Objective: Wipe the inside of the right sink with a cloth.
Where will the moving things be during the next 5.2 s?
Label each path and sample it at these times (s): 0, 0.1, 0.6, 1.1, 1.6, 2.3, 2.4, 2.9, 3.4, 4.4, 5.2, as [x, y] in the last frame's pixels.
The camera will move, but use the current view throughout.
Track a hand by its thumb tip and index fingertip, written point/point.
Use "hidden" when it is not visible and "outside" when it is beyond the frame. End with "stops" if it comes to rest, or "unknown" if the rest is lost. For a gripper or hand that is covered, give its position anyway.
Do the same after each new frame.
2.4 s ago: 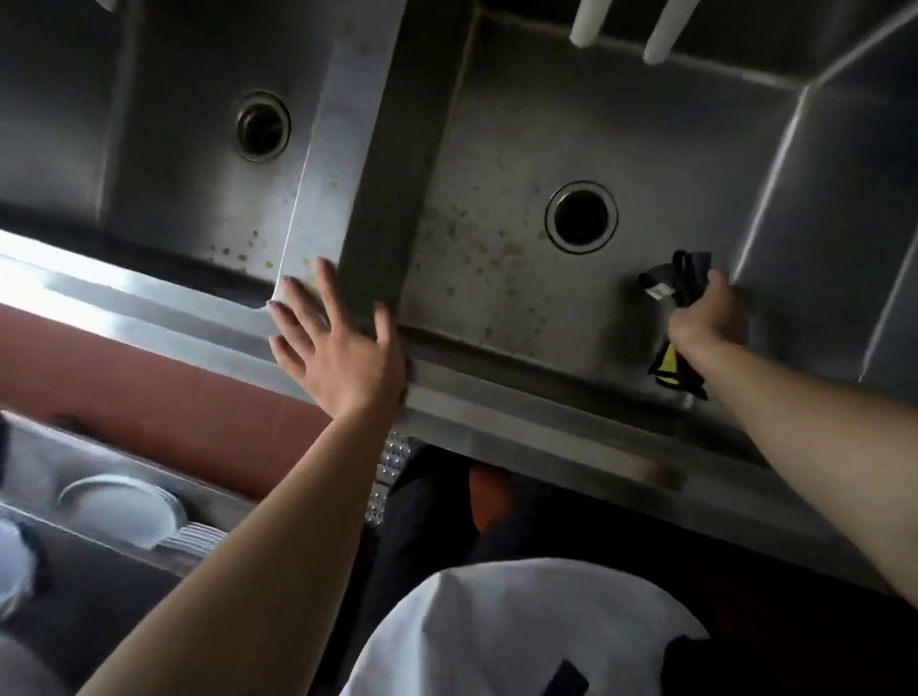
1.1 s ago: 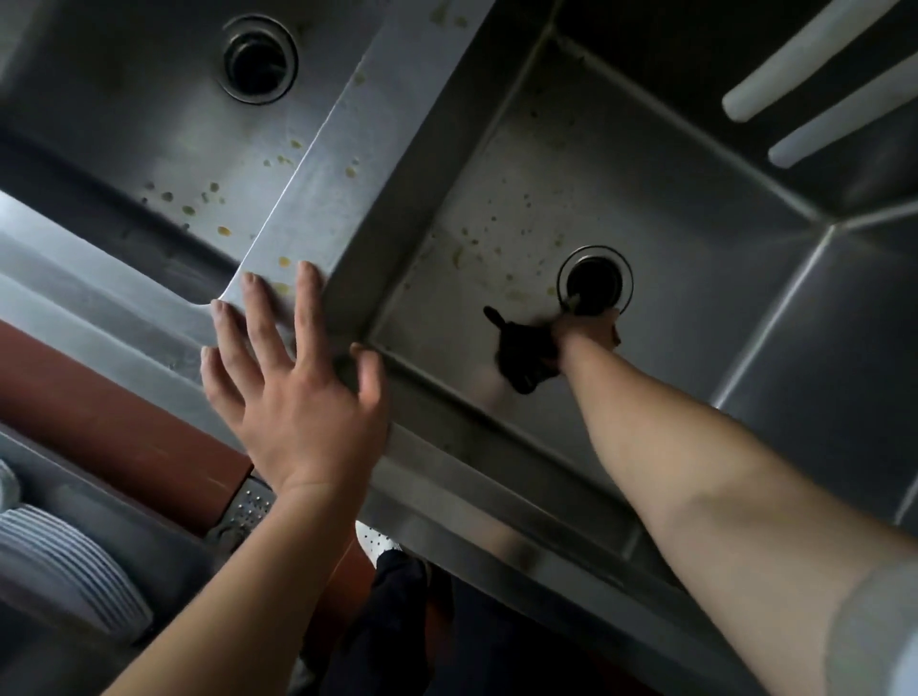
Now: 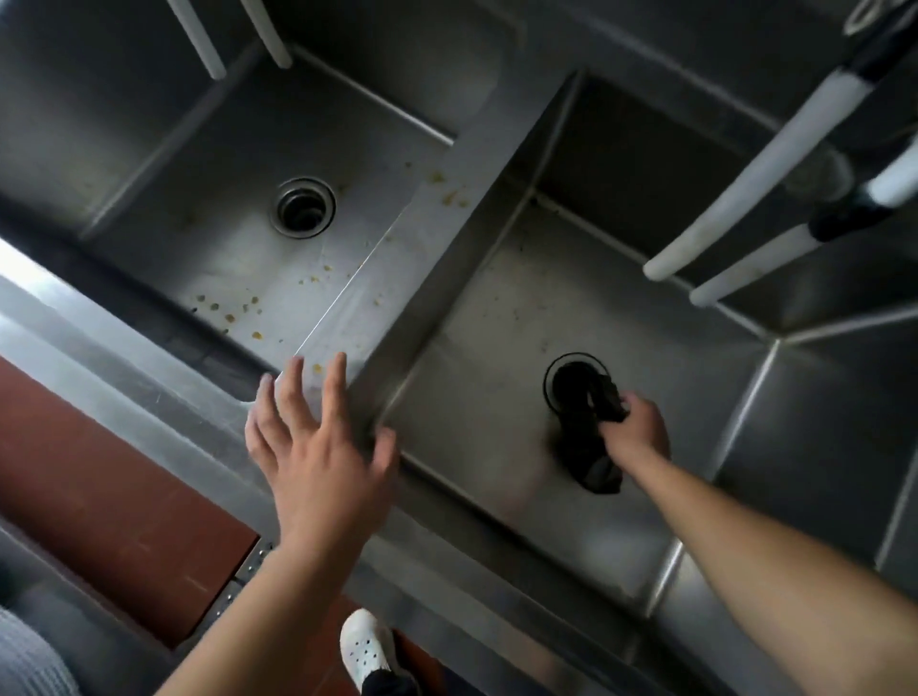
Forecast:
dark gray and yellow cleaning cloth: [591, 431] [646, 383] [660, 336] [559, 247] [518, 357] [543, 282] [548, 259] [475, 326] [421, 438] [564, 310] [469, 403]
left hand: [388, 423]/[341, 354] [426, 377]/[405, 292] [434, 350]/[449, 290] [425, 349]/[435, 307] [427, 348]/[434, 309] [425, 341]/[428, 308] [423, 339]/[427, 310] [427, 318]/[438, 294] [431, 324]/[431, 306] [466, 427]/[463, 384] [266, 406]/[227, 334]
right hand: [599, 428]/[602, 404] [649, 381]/[662, 362] [612, 316]/[660, 316] [508, 246]/[531, 212] [488, 393]/[493, 355] [528, 312]/[550, 272] [547, 261]/[579, 229] [466, 343]/[459, 321] [417, 466]/[398, 444] [561, 322]/[566, 299] [485, 397]/[463, 361]

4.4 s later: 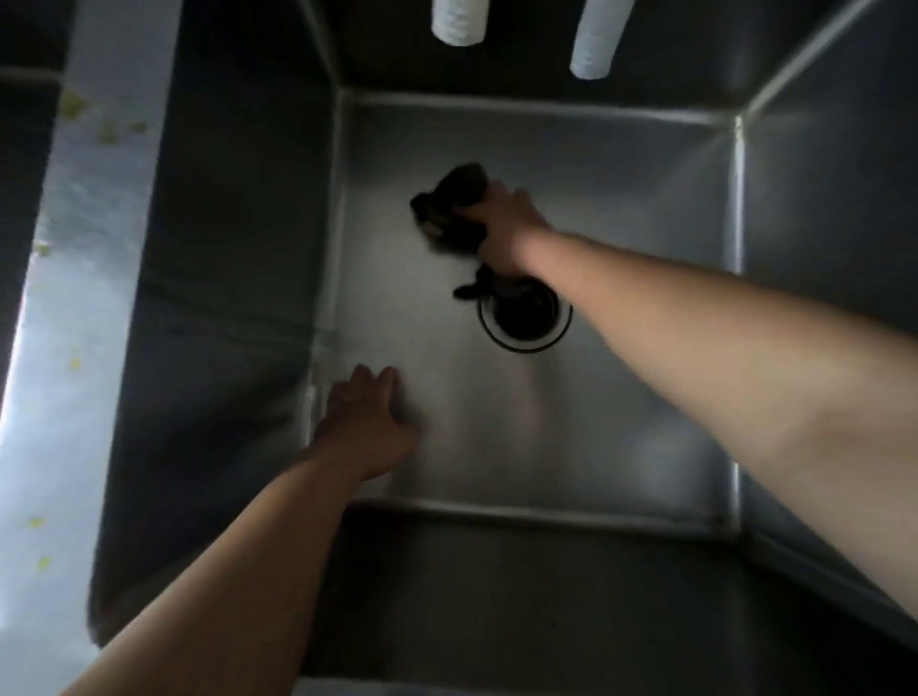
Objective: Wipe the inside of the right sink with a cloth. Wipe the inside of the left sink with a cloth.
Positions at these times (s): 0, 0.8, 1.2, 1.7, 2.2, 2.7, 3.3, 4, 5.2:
dark gray and yellow cleaning cloth: [462, 222] [344, 426] outside outside outside outside hidden hidden hidden
left hand: [412, 429]/[388, 376] outside outside outside outside outside unknown
right hand: [464, 239]/[458, 207] [359, 407]/[310, 369] [116, 5]/outside [27, 643]/outside outside outside unknown

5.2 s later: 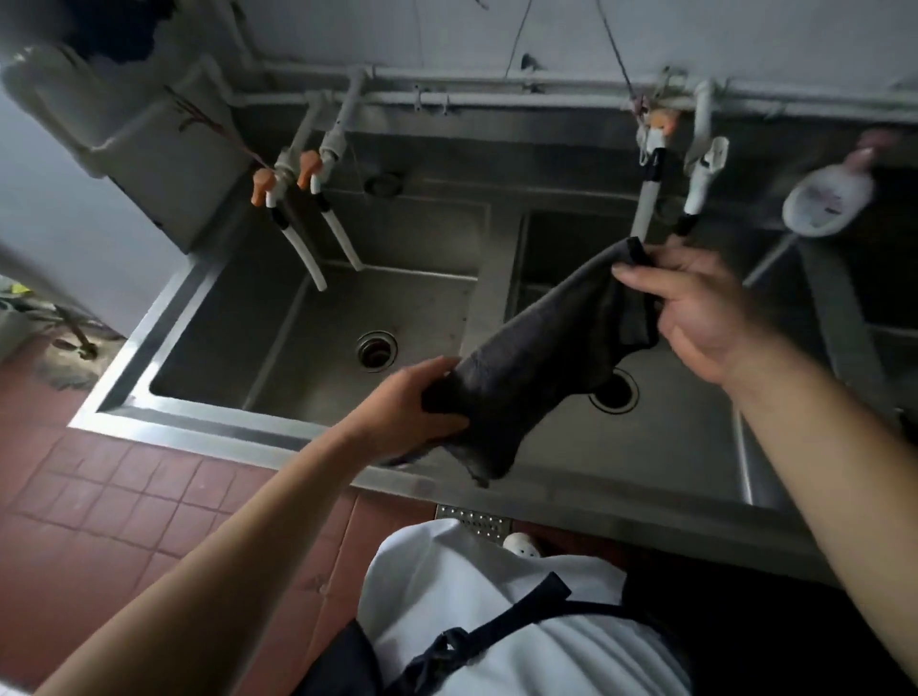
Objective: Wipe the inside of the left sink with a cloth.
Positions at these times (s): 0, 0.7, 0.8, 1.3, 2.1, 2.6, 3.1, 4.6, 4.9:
dark gray and yellow cleaning cloth: [545, 359] [489, 493] [484, 494] [478, 476] [477, 466] [499, 361] [528, 348] [440, 467] [405, 372]
left hand: [458, 424]/[469, 378] [378, 522]/[409, 511] [377, 523]/[403, 513] [411, 518]/[399, 507] [427, 504]/[396, 468] [413, 380]/[415, 327] [449, 329]/[444, 286] [382, 460]/[410, 449] [324, 378]/[354, 343]
right hand: [613, 272]/[603, 266] [596, 598]/[588, 569] [583, 598]/[574, 573] [572, 479]/[566, 472] [512, 408]/[503, 391] [570, 325]/[558, 295] [602, 324]/[587, 293] [482, 454]/[476, 434] [473, 376]/[468, 347]

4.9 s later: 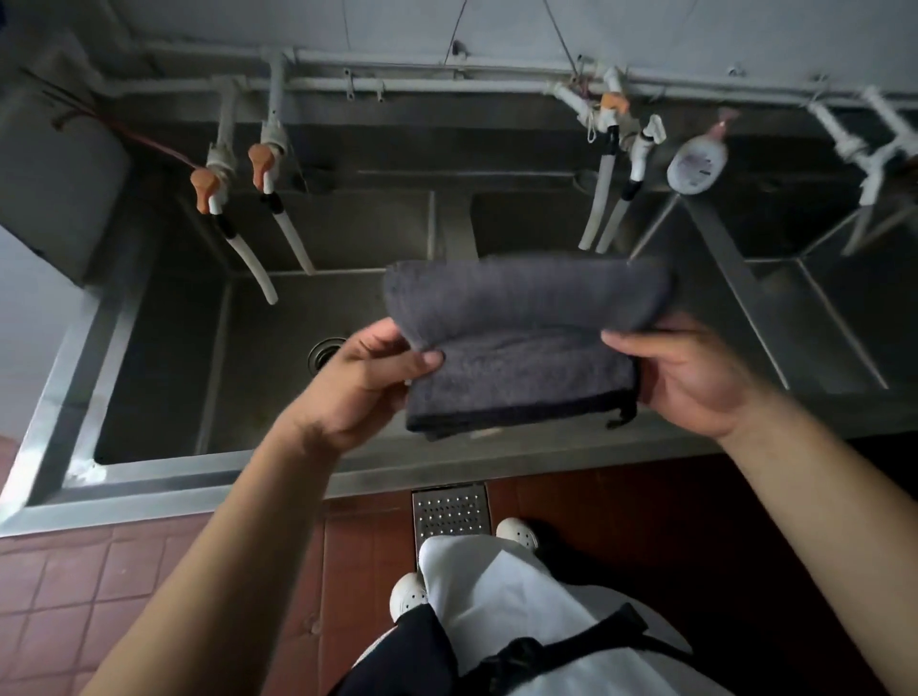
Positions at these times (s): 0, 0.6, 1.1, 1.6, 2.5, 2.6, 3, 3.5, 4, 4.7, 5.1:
dark gray and yellow cleaning cloth: [525, 346] [472, 347] [419, 327] [309, 299] [396, 355] [394, 357] [373, 295] [403, 286] [406, 361] [403, 320] [399, 416]
left hand: [445, 370]/[456, 331] [440, 404]/[438, 341] [418, 330]/[418, 314] [324, 306]/[319, 291] [400, 367]/[406, 351] [396, 370]/[407, 355] [389, 299]/[379, 275] [421, 294]/[425, 271] [394, 374]/[423, 364] [410, 337]/[429, 316] [404, 435]/[422, 420]
right hand: [599, 334]/[575, 312] [495, 316]/[477, 274] [415, 299]/[409, 272] [431, 259]/[441, 227] [438, 257]/[443, 235] [438, 255]/[444, 230] [438, 257]/[452, 226] [438, 257]/[451, 225] [439, 256]/[451, 226] [443, 259]/[451, 228] [442, 266]/[447, 237]

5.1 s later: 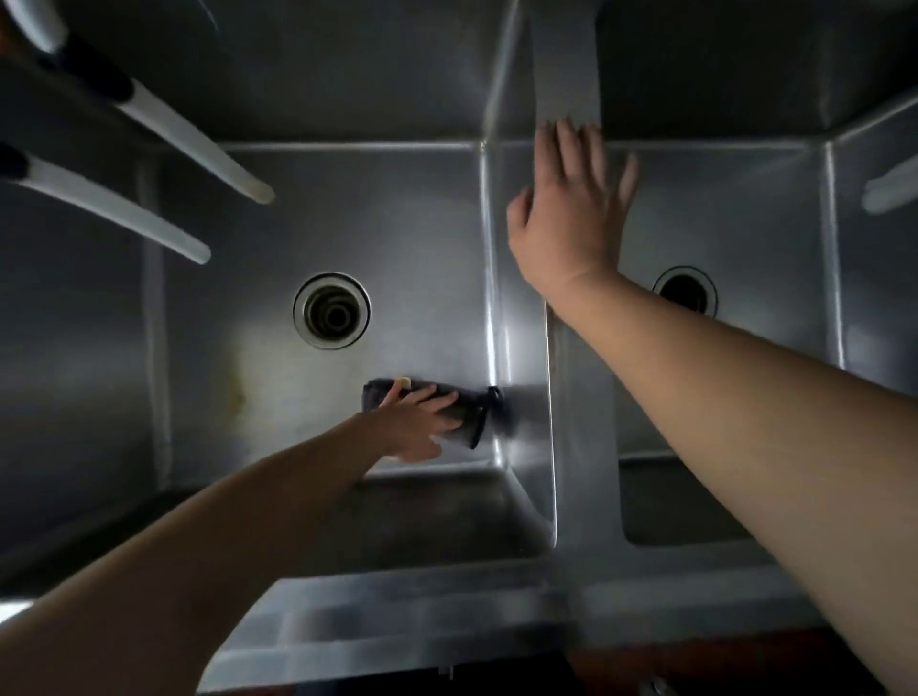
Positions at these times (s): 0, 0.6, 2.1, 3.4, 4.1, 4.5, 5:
dark gray and yellow cleaning cloth: [430, 409] [409, 420] [365, 459] [379, 384] [255, 361] [164, 333] [164, 428]
left hand: [437, 444]/[463, 414] [241, 529]/[238, 498] [243, 538]/[245, 538] [29, 523]/outside outside outside outside
right hand: [526, 203]/[544, 128] [407, 449]/[382, 414] [391, 461]/[347, 462] [368, 386]/[376, 356] [270, 374]/[252, 349] [135, 330]/[166, 288] [164, 441]/[184, 403]

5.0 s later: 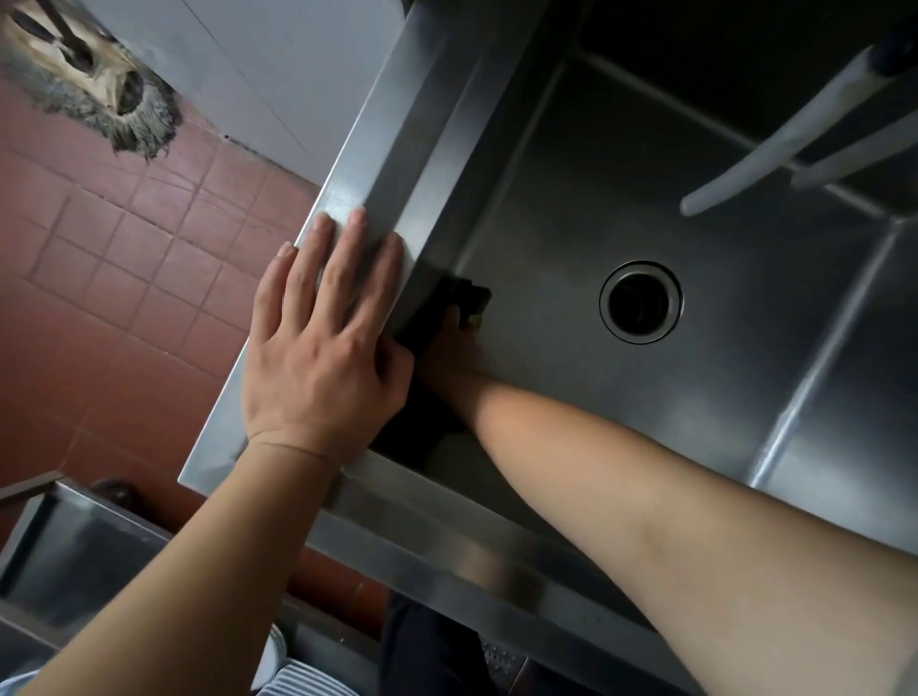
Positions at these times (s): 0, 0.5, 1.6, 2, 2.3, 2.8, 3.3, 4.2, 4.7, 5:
dark gray and yellow cleaning cloth: [442, 327] [542, 396] [751, 490] [738, 454] [837, 283] [783, 223] [589, 147] [640, 206] [714, 278] [554, 231]
left hand: [386, 328]/[384, 231] [388, 335]/[384, 233] [707, 505]/[728, 447] [719, 485]/[751, 443] [845, 306]/[865, 265] [786, 240]/[812, 197] [599, 158]/[591, 97] [655, 222]/[628, 174] [722, 302]/[737, 254] [565, 243]/[545, 192]
right hand: [428, 337]/[451, 309] [546, 429]/[539, 393] outside outside outside [797, 393]/[798, 350] [662, 359]/[712, 309] [687, 370]/[712, 323] [716, 388]/[741, 365] [701, 386]/[727, 364]

